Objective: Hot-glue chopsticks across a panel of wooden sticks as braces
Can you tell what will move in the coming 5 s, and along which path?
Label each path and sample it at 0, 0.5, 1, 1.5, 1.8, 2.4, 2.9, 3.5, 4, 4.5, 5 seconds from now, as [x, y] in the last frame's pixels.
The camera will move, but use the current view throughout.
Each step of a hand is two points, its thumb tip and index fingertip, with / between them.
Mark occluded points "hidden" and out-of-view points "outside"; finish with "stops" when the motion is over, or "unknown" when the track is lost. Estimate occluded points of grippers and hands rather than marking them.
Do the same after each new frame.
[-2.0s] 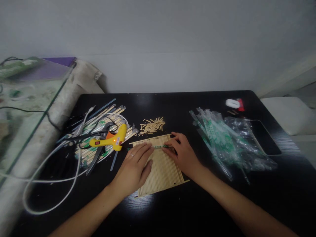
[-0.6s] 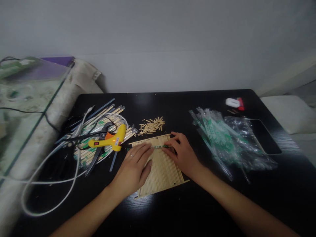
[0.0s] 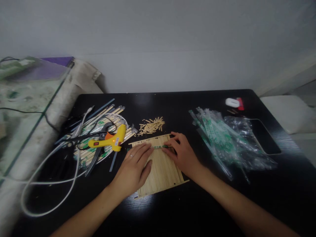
left hand: [149, 162]/[156, 149] [149, 162]/[155, 149] [149, 162]/[156, 149] [149, 162]/[155, 149] [149, 162]/[155, 149] [148, 161]/[152, 147] [149, 161]/[152, 146] [157, 156]/[160, 141] [163, 154]/[170, 136] stops

